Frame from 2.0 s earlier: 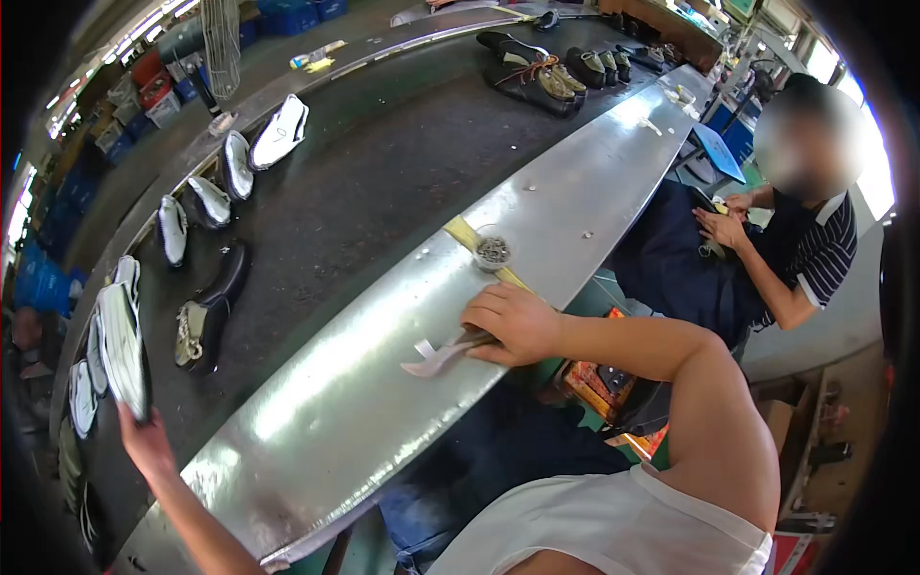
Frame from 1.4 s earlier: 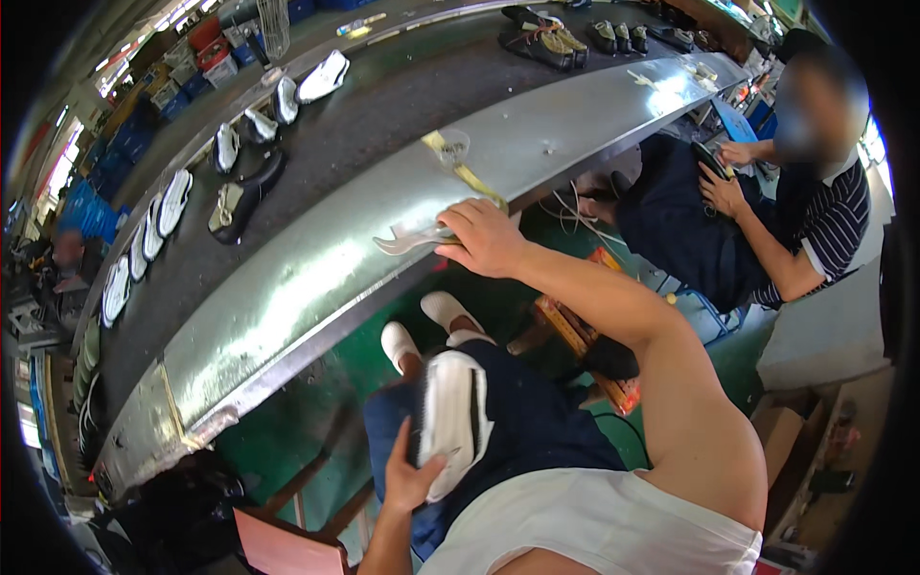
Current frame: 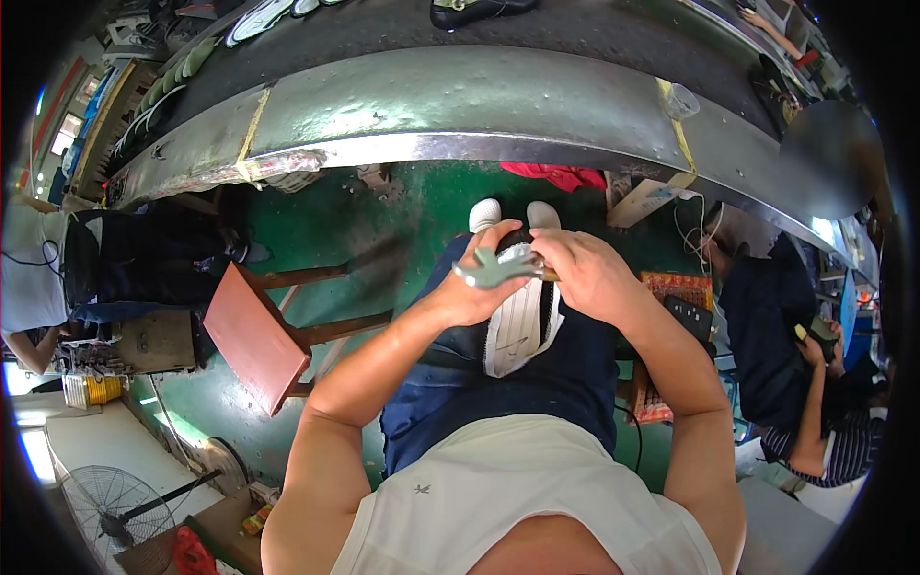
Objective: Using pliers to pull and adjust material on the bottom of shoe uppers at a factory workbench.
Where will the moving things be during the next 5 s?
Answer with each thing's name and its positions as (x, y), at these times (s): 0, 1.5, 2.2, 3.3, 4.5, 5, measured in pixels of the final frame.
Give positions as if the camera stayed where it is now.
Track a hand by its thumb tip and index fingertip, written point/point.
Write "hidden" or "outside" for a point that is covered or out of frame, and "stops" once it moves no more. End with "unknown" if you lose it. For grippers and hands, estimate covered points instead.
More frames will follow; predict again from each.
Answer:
metal lasting pliers: (515, 267) (555, 281) (553, 298) (603, 303) (578, 297) (575, 287)
black shoe upper on green last with white bottom: (520, 316) (520, 304) (517, 304) (549, 302) stops
left hand: (528, 281)/(517, 228) (519, 258)/(516, 222) (507, 249)/(507, 227) (522, 342)/(517, 286) (532, 307)/(536, 277) (538, 322)/(552, 291)
right hand: (554, 270)/(538, 241) (557, 311)/(562, 317) (566, 323)/(573, 315) (592, 332)/(598, 334) (593, 321)/(597, 300) (579, 304)/(589, 308)

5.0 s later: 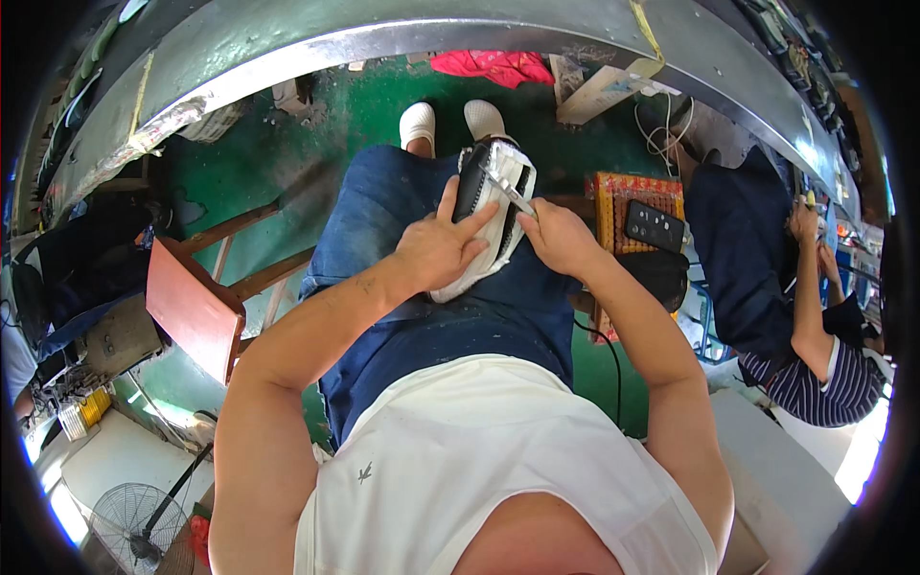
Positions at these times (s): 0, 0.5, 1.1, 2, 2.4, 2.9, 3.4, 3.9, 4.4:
metal lasting pliers: (515, 197) (534, 211) (531, 235) (494, 225) (500, 224) (518, 191) (510, 264) (489, 269) (498, 298)
black shoe upper on green last with white bottom: (486, 216) (481, 209) (469, 229) (467, 224) (470, 231) (473, 234) (473, 229) (467, 234) (478, 231)
left hand: (474, 242)/(487, 204) (442, 270)/(438, 196) (479, 211)/(472, 190) (463, 197)/(455, 172) (466, 206)/(463, 166) (474, 214)/(475, 179) (482, 210)/(477, 184) (476, 210)/(470, 187) (473, 241)/(453, 201)
right hand: (521, 217)/(535, 221) (537, 244)/(537, 249) (542, 268)/(541, 257) (497, 259)/(508, 260) (492, 247)/(495, 261) (520, 192)/(517, 215) (530, 291)/(535, 284) (506, 291)/(512, 275) (532, 312)/(533, 299)

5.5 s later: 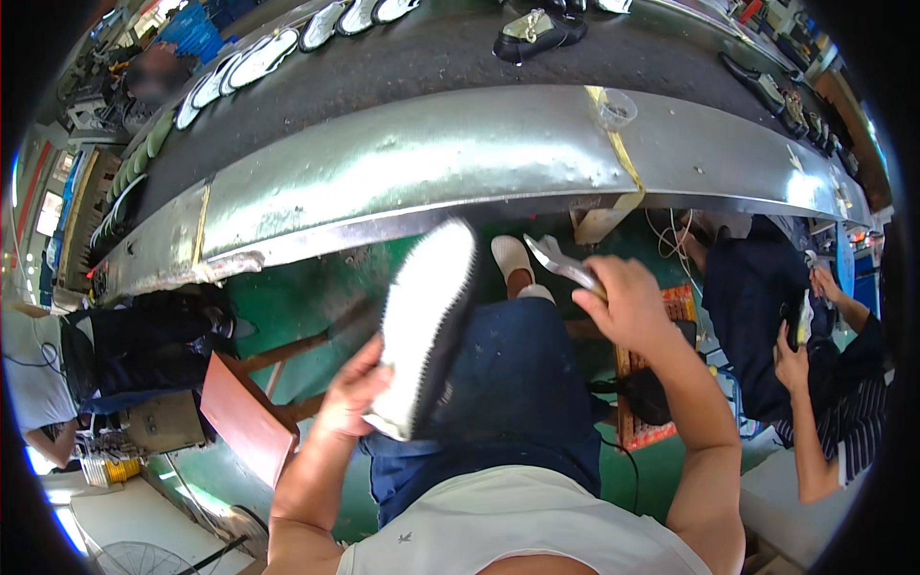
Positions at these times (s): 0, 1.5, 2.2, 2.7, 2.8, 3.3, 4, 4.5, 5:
metal lasting pliers: (566, 267) (548, 186) (529, 156) (569, 332) (569, 341) (506, 151) (517, 148) stops
black shoe upper on green last with white bottom: (424, 328) (463, 36) (463, 36) (463, 36) (463, 36) (463, 36) (483, 32) (356, 145) (351, 158)
black shoe upper on green last with white bottom: (398, 9) outside (434, 302) (478, 385) (477, 376) (475, 364) (431, 285) stops
left hand: (392, 366)/(405, 326) (406, 16)/(390, 29) (394, 350)/(391, 301) (529, 354)/(520, 313) (522, 333)/(520, 301) (466, 319)/(444, 298) (413, 263)/(418, 224) (442, 216)/(408, 168) (419, 234)/(396, 187)
right hand: (573, 297)/(586, 268) (561, 203)/(569, 169) (545, 181)/(561, 153) (564, 353)/(559, 356) (559, 367)/(558, 360) (504, 154)/(520, 122) (472, 30)/(496, 30) (405, 197)/(393, 120) (401, 221)/(385, 168)

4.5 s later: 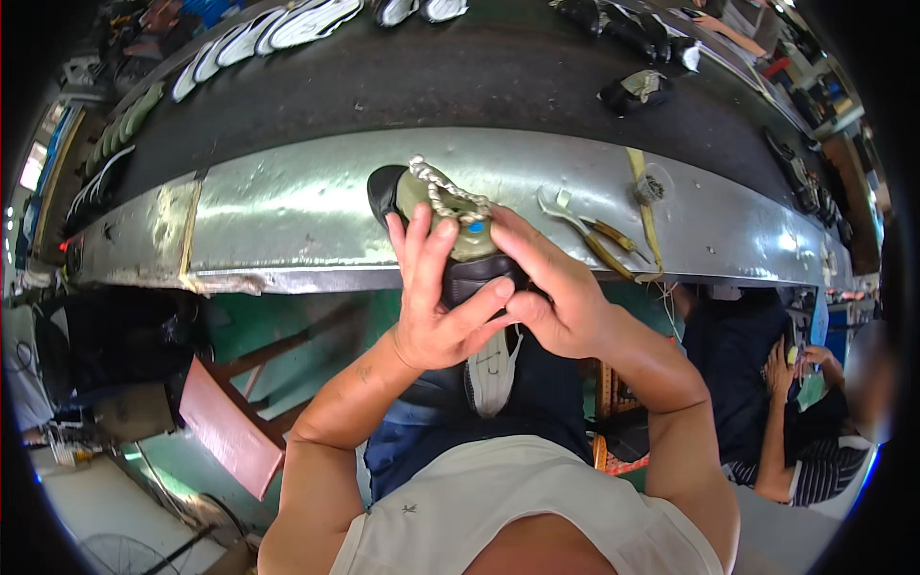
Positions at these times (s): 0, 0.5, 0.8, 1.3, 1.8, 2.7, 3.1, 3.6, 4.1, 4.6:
black shoe upper on green last with white bottom: (448, 230) (431, 234) (434, 236) (437, 267) (425, 236) (410, 245) (405, 244) (405, 250) (403, 256) (434, 233)
left hand: (514, 308)/(511, 276) (486, 320)/(479, 279) (481, 342)/(469, 252) (387, 256)/(416, 158) (379, 95)/(432, 132) (443, 334)/(416, 281) (446, 348)/(423, 310) (445, 350)/(413, 315) (453, 344)/(395, 306) (469, 326)/(408, 278)
right hand: (499, 304)/(498, 208) (476, 312)/(475, 260) (474, 319)/(477, 269) (441, 328)/(465, 211) (421, 223)/(415, 177) (438, 294)/(443, 220) (428, 318)/(477, 280) (443, 314)/(451, 264) (447, 279)/(443, 245) (474, 252)/(468, 183)

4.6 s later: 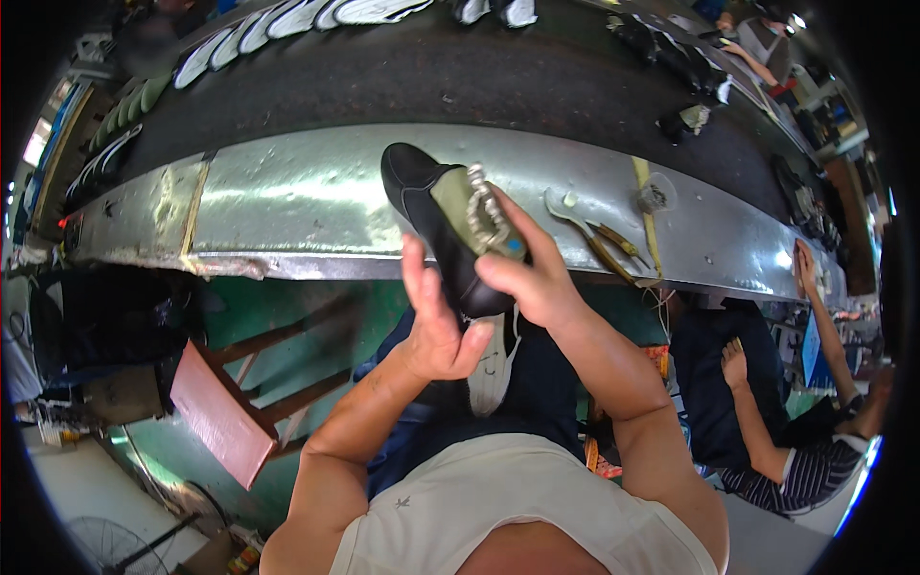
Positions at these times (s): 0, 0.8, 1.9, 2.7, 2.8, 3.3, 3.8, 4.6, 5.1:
metal lasting pliers: (592, 231) (598, 238) (515, 423) (519, 434) (557, 443) (555, 495) (533, 444) (544, 414) (547, 431)
black shoe upper on green last with white bottom: (492, 365) (505, 377) (480, 461) (466, 459) (477, 469) (501, 488) (502, 483) (496, 441) (507, 437)
left hand: (480, 322)/(427, 269) (519, 323)/(506, 296) (469, 398)/(469, 364) (456, 400)/(456, 366) (470, 435)/(471, 396) (487, 499)/(498, 493) (501, 480)/(494, 469) (476, 390)/(479, 393) (486, 455)/(492, 404)
right hand: (493, 249)/(489, 181) (598, 274)/(614, 229) (512, 451)/(513, 444) (531, 449)/(532, 432) (542, 471)/(539, 447) (510, 487)/(522, 480) (510, 456)/(510, 437) (515, 431)/(517, 415) (549, 455)/(550, 440)

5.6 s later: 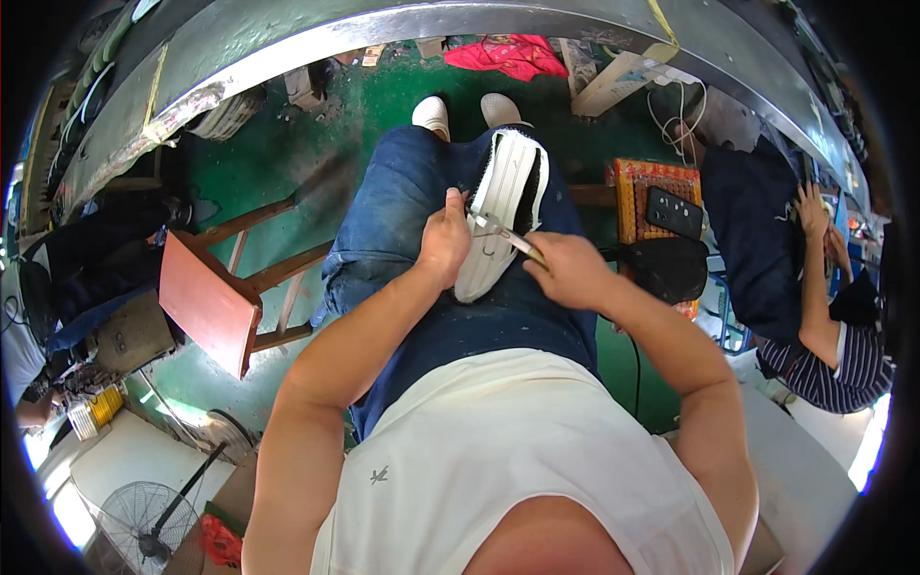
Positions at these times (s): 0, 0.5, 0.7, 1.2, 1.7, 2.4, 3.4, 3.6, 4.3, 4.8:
metal lasting pliers: (515, 240) (533, 203) (551, 191) (515, 216) (590, 222) (541, 219) (514, 209) (524, 203) (561, 191) (541, 177)
black shoe upper on green last with white bottom: (499, 214) (503, 212) (499, 213) (505, 216) (501, 181) (501, 209) (486, 210) (491, 207) (490, 210) (495, 218)
left hand: (453, 190)/(473, 201) (483, 206)/(481, 168) (489, 213)/(497, 175) (483, 250)/(460, 209) (513, 184)/(484, 83) (476, 182)/(472, 185) (472, 170)/(476, 167) (483, 167)/(484, 163) (501, 166)/(490, 167) (517, 183)/(489, 174)
right hand: (533, 267)/(535, 251) (552, 234)/(558, 223) (558, 226)/(566, 229) (532, 239)/(542, 241) (587, 243)/(573, 246) (550, 255)/(557, 255) (519, 234)/(529, 236) (523, 223)/(528, 238) (566, 210)/(558, 226) (544, 196)/(560, 213)

